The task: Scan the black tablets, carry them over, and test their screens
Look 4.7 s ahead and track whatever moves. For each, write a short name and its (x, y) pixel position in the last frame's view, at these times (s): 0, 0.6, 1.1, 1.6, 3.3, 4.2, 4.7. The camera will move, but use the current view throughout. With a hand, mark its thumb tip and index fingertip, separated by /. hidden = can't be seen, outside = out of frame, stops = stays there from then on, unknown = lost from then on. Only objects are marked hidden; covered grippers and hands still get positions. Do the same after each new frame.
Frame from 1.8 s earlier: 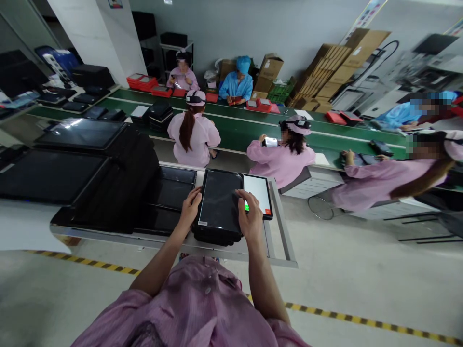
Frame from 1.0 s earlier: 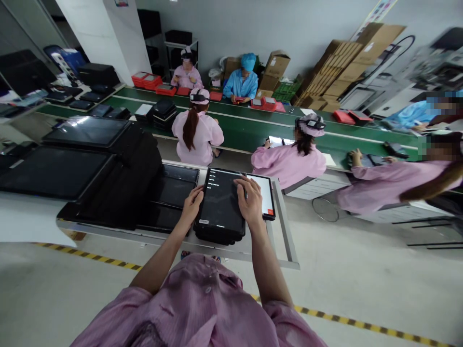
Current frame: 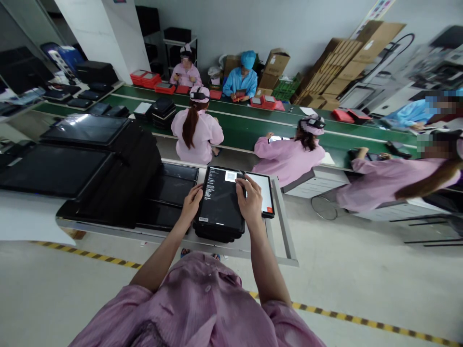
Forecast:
black tablet: (221, 197) (222, 197) (221, 198) (223, 198) (264, 191) stops
right hand: (238, 184)/(235, 181) (238, 184)/(236, 176) (242, 186)/(234, 184) (253, 188)/(251, 182) (273, 182)/(270, 182) (235, 187)/(241, 175) (239, 191)/(244, 180)

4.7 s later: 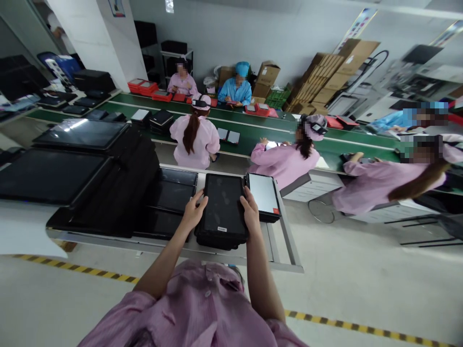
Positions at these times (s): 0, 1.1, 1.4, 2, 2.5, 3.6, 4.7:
left hand: (206, 198)/(207, 190) (212, 241)/(200, 209) (211, 241)/(199, 210) (194, 228)/(199, 214) stops
right hand: (240, 195)/(244, 185) (236, 220)/(244, 200) (249, 227)/(238, 233) (236, 225)/(240, 212) (235, 226)/(239, 213) (231, 234)/(220, 225) (219, 226)/(213, 204)

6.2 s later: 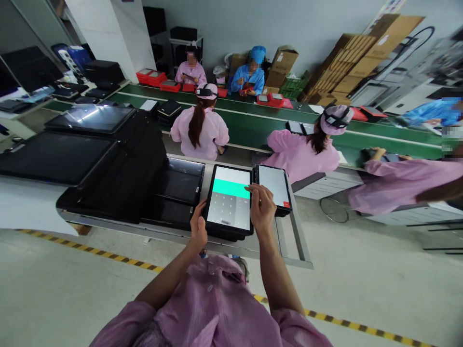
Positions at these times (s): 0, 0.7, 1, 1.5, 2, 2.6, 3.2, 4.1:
left hand: (199, 217)/(206, 205) (200, 217)/(207, 205) (200, 206)/(206, 198) (217, 192)/(214, 181) (211, 189)/(212, 187) (210, 189)/(212, 190) stops
right hand: (256, 191)/(245, 188) (249, 191)/(238, 191) (242, 200)/(231, 195) (254, 196)/(245, 189) (245, 195)/(239, 191) (247, 193)/(241, 187) (241, 183)/(236, 178) (252, 183)/(248, 177)

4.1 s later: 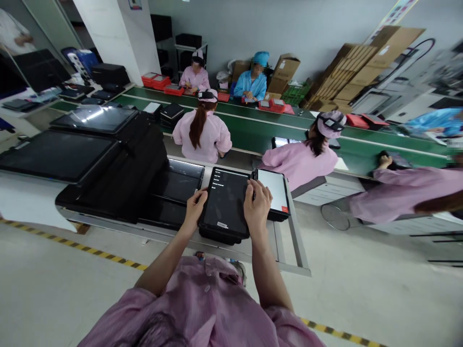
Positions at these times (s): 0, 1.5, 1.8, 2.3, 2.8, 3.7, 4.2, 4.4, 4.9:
black tablet: (227, 200) (227, 201) (227, 201) (228, 201) (244, 205) (275, 189) stops
black tablet: hidden hidden hidden hidden (219, 183) (226, 201) stops
left hand: (208, 191)/(210, 196) (208, 191)/(210, 196) (208, 191)/(210, 197) (208, 191)/(208, 195) (227, 196)/(225, 202) (212, 196)/(209, 189) stops
right hand: (250, 186)/(247, 181) (248, 185)/(244, 181) (251, 187)/(240, 188) (259, 191)/(252, 189) (260, 201)/(258, 201) (289, 186)/(285, 185) (262, 190)/(261, 182) (238, 192)/(245, 181) (242, 193)/(247, 182)

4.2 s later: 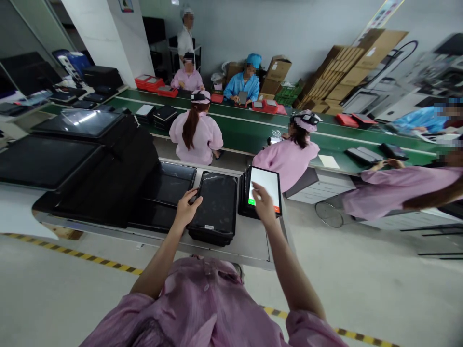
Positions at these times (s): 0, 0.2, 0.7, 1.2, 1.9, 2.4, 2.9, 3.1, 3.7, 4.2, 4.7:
left hand: (201, 196)/(200, 191) (201, 196)/(201, 191) (201, 195)/(201, 190) (202, 222)/(196, 204) (206, 232)/(196, 207) (201, 228)/(196, 208) (193, 227)/(193, 210) stops
right hand: (251, 190)/(250, 182) (228, 193)/(236, 182) (231, 194)/(237, 182) (227, 217)/(239, 202) (225, 222)/(237, 204) (234, 216)/(237, 200) (221, 241)/(212, 233) (222, 233)/(212, 224) (222, 228)/(211, 219) (223, 221)/(213, 215) (214, 234)/(204, 226)

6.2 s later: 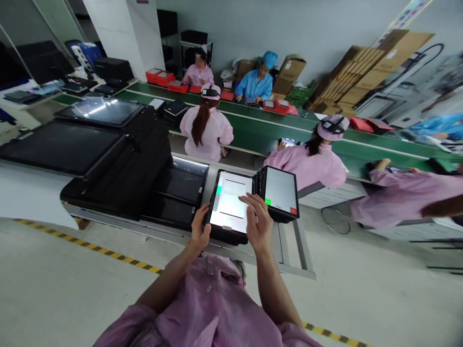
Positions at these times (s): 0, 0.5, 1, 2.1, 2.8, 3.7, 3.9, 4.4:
left hand: (208, 225)/(209, 208) (208, 225)/(209, 208) (208, 225)/(210, 208) (214, 196)/(215, 190) (211, 197)/(215, 200) (203, 216)/(210, 209) stops
right hand: (248, 207)/(240, 198) (252, 201)/(248, 192) (250, 200)/(245, 191) (231, 211)/(224, 200) (247, 204)/(243, 196) (248, 191)/(242, 185) (248, 192)/(242, 186) (254, 192)/(251, 185)

